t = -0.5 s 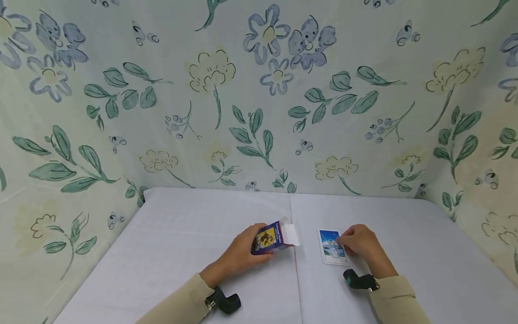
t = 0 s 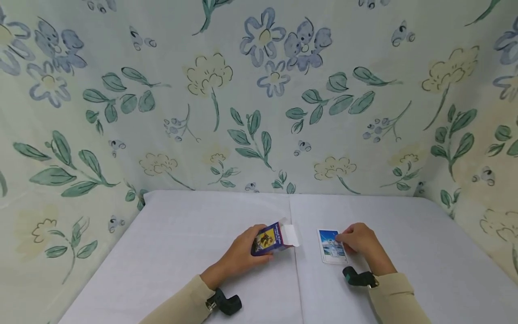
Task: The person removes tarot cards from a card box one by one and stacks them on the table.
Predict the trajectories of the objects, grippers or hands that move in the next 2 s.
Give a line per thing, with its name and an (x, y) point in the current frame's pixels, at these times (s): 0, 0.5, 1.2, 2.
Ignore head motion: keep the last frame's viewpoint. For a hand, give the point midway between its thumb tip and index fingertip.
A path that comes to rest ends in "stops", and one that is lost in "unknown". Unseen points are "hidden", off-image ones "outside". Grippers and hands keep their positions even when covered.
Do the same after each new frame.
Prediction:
purple tarot card box: (268, 239) (266, 238) (262, 228) (263, 234)
left hand: (274, 241) (273, 241) (266, 232) (264, 237)
right hand: (347, 241) (348, 241) (354, 235) (359, 234)

